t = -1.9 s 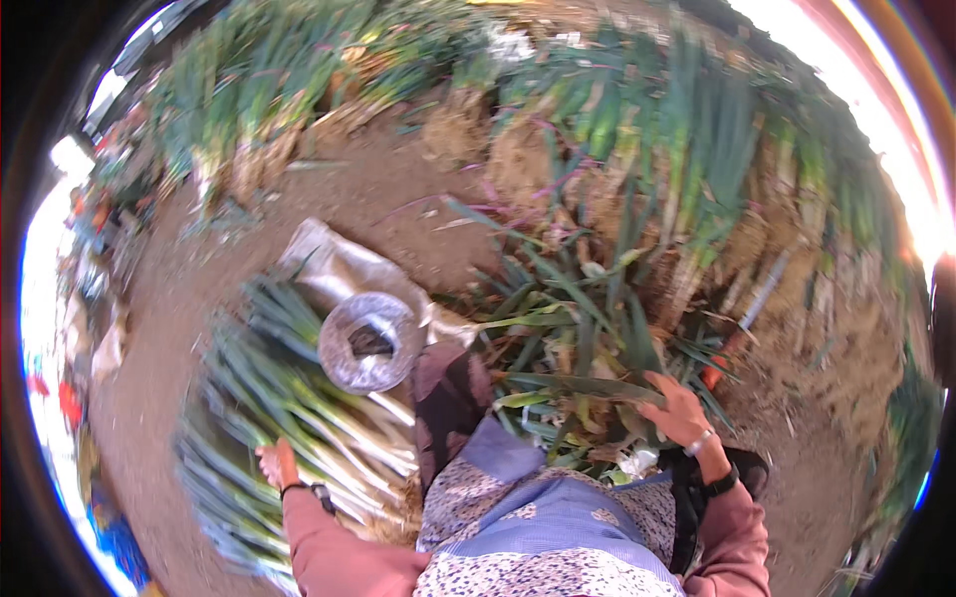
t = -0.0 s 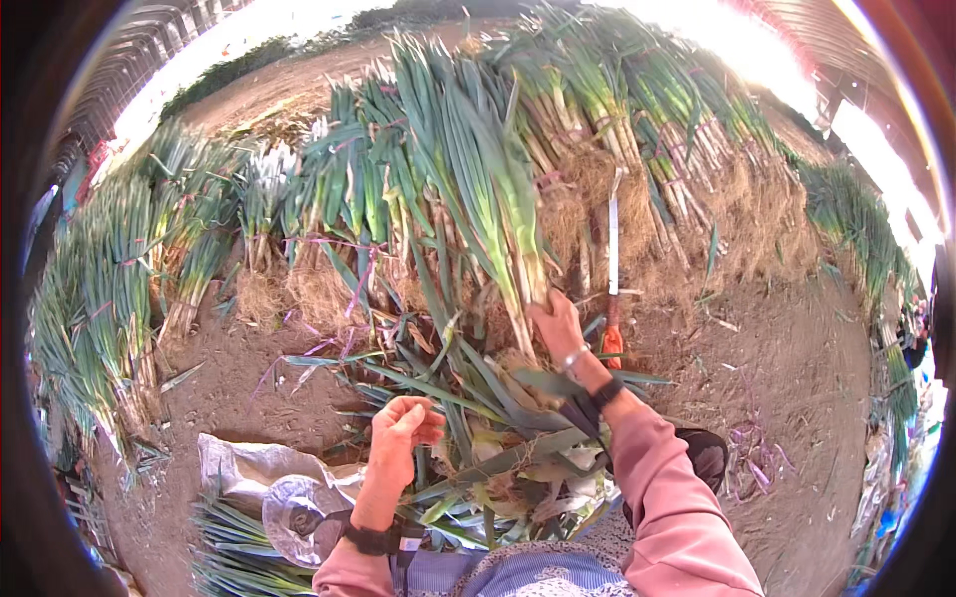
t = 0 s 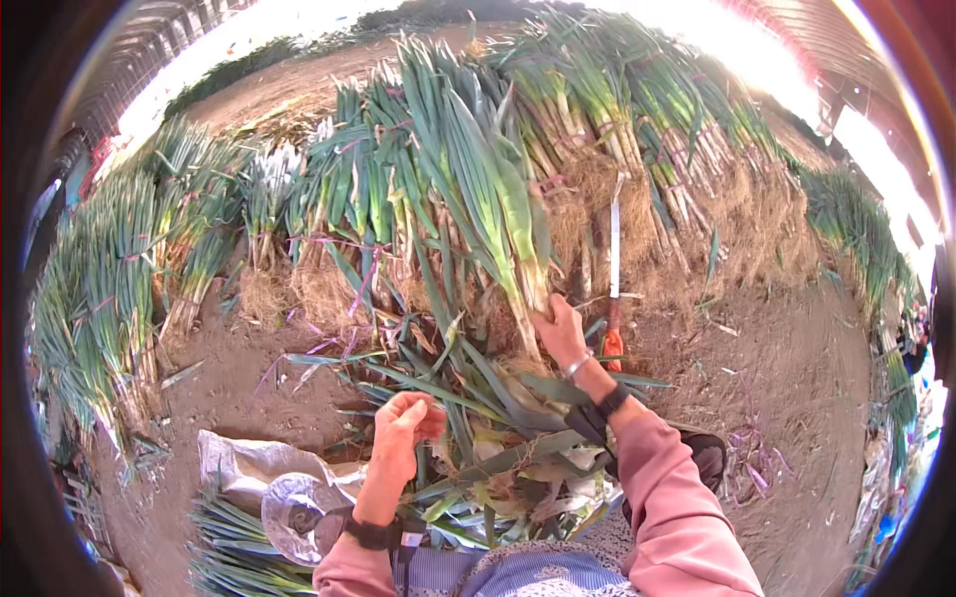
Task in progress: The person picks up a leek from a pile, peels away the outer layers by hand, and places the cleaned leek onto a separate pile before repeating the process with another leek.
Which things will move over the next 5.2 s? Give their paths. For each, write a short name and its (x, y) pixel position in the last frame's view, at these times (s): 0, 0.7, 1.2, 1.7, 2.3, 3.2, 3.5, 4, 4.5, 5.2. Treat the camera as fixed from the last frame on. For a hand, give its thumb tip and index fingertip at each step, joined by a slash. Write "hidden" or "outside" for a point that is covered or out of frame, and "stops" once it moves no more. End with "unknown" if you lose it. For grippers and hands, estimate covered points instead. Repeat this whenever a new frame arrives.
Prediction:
leek with a bent leaf: (515, 227) (282, 352) (282, 338) (304, 361) (274, 358) (271, 373) (270, 362) (267, 379) (229, 378) (268, 372)
left hand: (425, 403)/(432, 400) (319, 388)/(322, 366) (327, 373)/(332, 351) (336, 369)/(339, 357) (286, 371)/(299, 359) (268, 388)/(304, 380) (256, 386)/(296, 383) (249, 378)/(282, 364) (225, 385)/(258, 378) (256, 378)/(291, 371)
right hand: (533, 314)/(545, 312) (432, 446)/(446, 421) (363, 404)/(364, 372) (381, 406)/(374, 389) (449, 412)/(454, 391) (410, 411)/(417, 402) (453, 422)/(464, 417) (435, 454)/(447, 471) (539, 452)/(548, 447) (416, 457)/(420, 436)

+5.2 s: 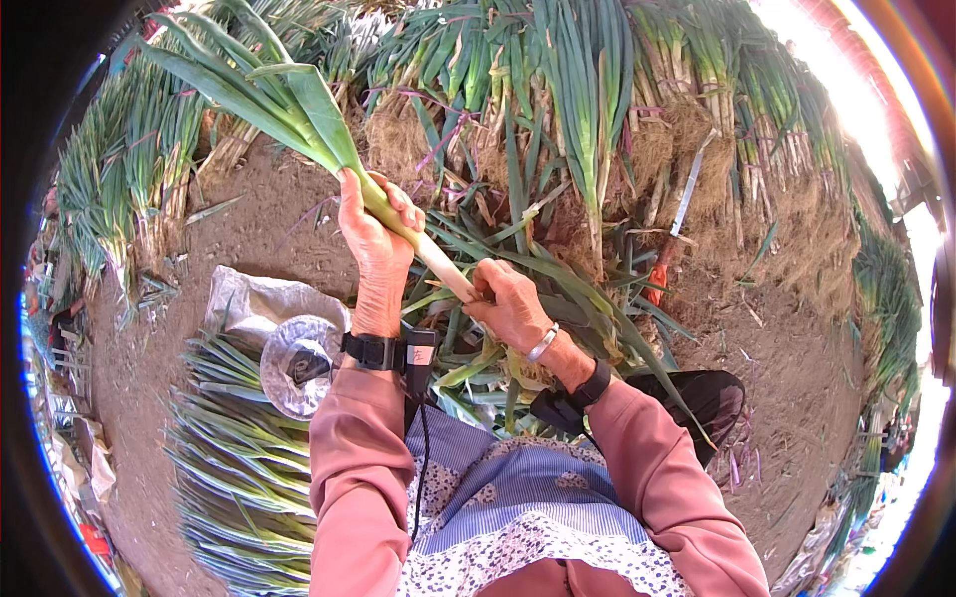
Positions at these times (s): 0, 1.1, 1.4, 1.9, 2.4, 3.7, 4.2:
leek with a bent leaf: (351, 176) (354, 177) (378, 206) (355, 219) (382, 200) (378, 217) (383, 189)
left hand: (339, 175)/(380, 180) (384, 181)/(374, 165) (420, 194)/(431, 204) (386, 202)/(396, 216) (415, 196)/(435, 185) (440, 222)/(444, 223) (402, 193)/(427, 187)
right hand: (471, 310)/(485, 287) (487, 258)/(496, 242) (482, 222)/(498, 228) (568, 292)/(569, 292) (520, 246)/(525, 230) (460, 238)/(467, 229) (598, 284)/(602, 276)

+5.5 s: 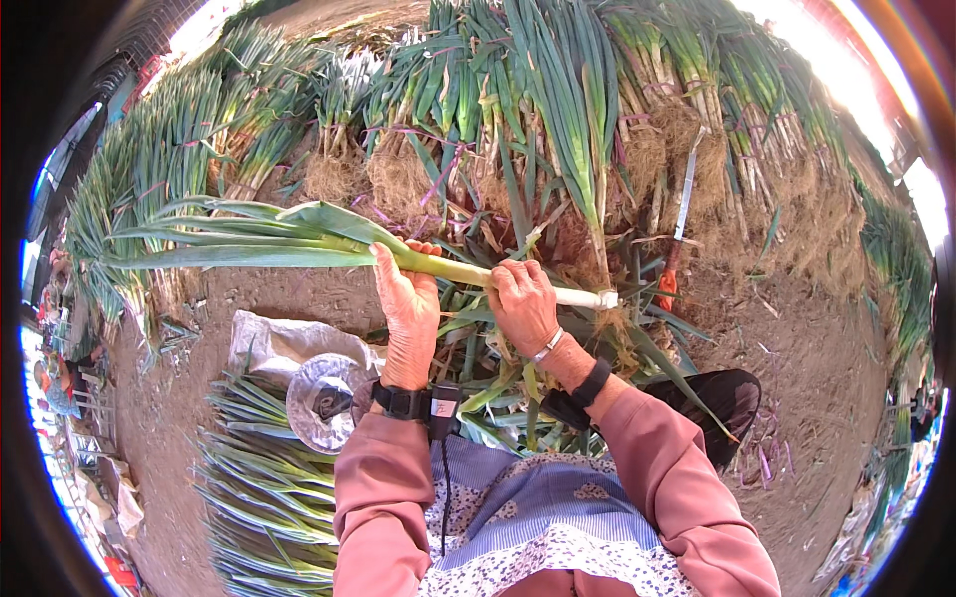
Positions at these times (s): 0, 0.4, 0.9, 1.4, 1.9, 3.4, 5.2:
leek with a bent leaf: (381, 251) (385, 255) (378, 249) (366, 246) (373, 252) (347, 247) (327, 279)
left hand: (371, 245)/(401, 241) (375, 249)/(401, 249) (361, 247)/(404, 247) (344, 239)/(393, 254) (344, 240)/(395, 254) (307, 246)/(360, 242) (298, 277)/(306, 278)
right hand: (496, 286)/(498, 270) (501, 287)/(501, 274) (508, 284)/(509, 279) (500, 307)/(500, 322) (492, 320)/(484, 321) (511, 319)/(510, 311) (568, 280)/(572, 284)

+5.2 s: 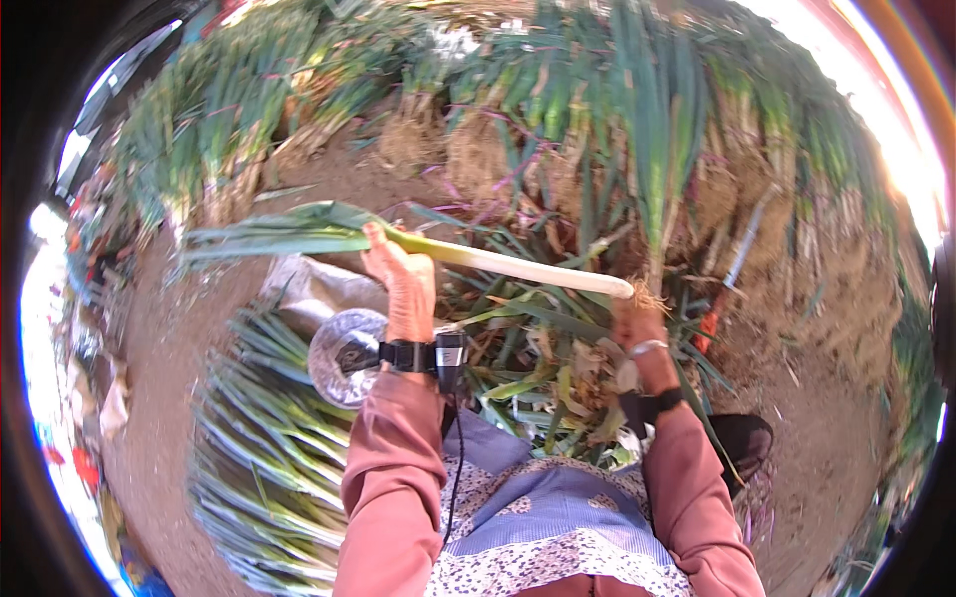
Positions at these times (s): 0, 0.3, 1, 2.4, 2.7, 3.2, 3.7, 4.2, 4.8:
leek with a bent leaf: (381, 237) (238, 303) (238, 412) hidden hidden hidden hidden hidden hidden
leek with straight leaves: (656, 216) (656, 216) (656, 216) (668, 203) (696, 165) (537, 207) (527, 211) (530, 215) (530, 205)
left hand: (353, 229)/(358, 232) (235, 284)/(238, 295) (234, 369)/(235, 370) (553, 256)/(560, 265) (561, 253)/(565, 262) (530, 226)/(544, 233) (519, 242)/(538, 236) (525, 260)/(532, 250) (537, 241)/(546, 224)
right hand: (615, 295)/(618, 301) (711, 316)/(701, 331) (656, 315)/(662, 315) (659, 283)/(664, 285) (696, 264)/(699, 269) (603, 339)/(610, 327) (593, 337)/(603, 315) (588, 344)/(577, 340) (580, 343)/(570, 347)

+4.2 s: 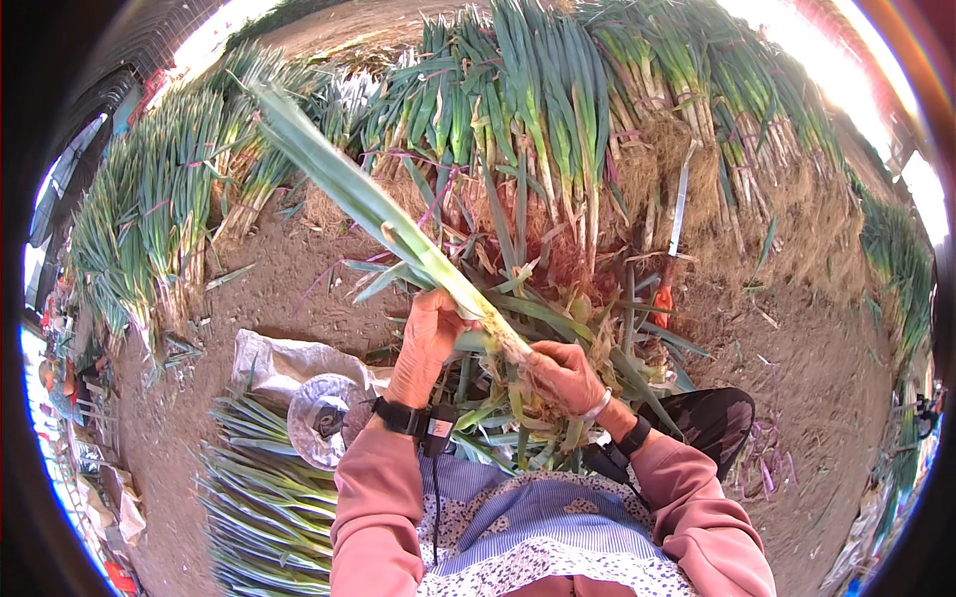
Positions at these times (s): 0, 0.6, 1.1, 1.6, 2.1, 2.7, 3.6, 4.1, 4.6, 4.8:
leek with straight leaves: (426, 261) (423, 252) (411, 251) (387, 246) (418, 247) (423, 265) (371, 256) (354, 258) (366, 267) (383, 269)
left hand: (451, 296)/(457, 284) (454, 276)/(462, 257) (403, 254)/(428, 248) (386, 251)/(405, 238) (469, 286)/(458, 257) (444, 268)/(446, 257) (386, 250)/(380, 231) (361, 252)/(352, 230) (378, 260)/(373, 248) (400, 263)/(389, 257)
right hand: (530, 361)/(521, 358) (522, 361)/(516, 367) (472, 299)/(463, 287) (539, 346)/(532, 340) (453, 261)/(438, 242) (527, 331)/(524, 304) (533, 360)/(528, 352) (471, 319)/(474, 304) (467, 343)/(460, 330) (463, 352)/(462, 332)

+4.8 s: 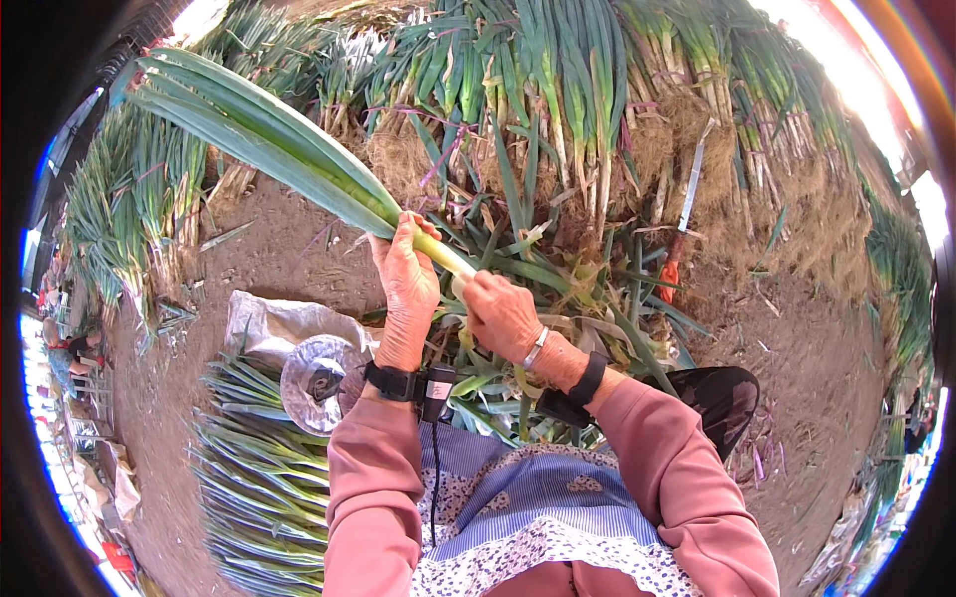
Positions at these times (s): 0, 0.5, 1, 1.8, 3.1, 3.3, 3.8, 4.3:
leek with straight leaves: (388, 222) (388, 219) (377, 223) (376, 224) (327, 226) (320, 224) (282, 252) (307, 230)
left hand: (408, 216)/(396, 209) (410, 214)/(389, 206) (397, 216)/(379, 212) (397, 218)/(377, 213) (290, 223)/(338, 203) (281, 223)/(334, 207) (248, 243)/(286, 222) (278, 229)/(336, 207)
right hand: (469, 313)/(470, 292) (480, 283)/(475, 270) (471, 281)/(470, 273) (469, 272)/(473, 261) (530, 337)/(526, 311) (525, 355)/(520, 334) (602, 315)/(612, 310) (418, 298)/(424, 287)

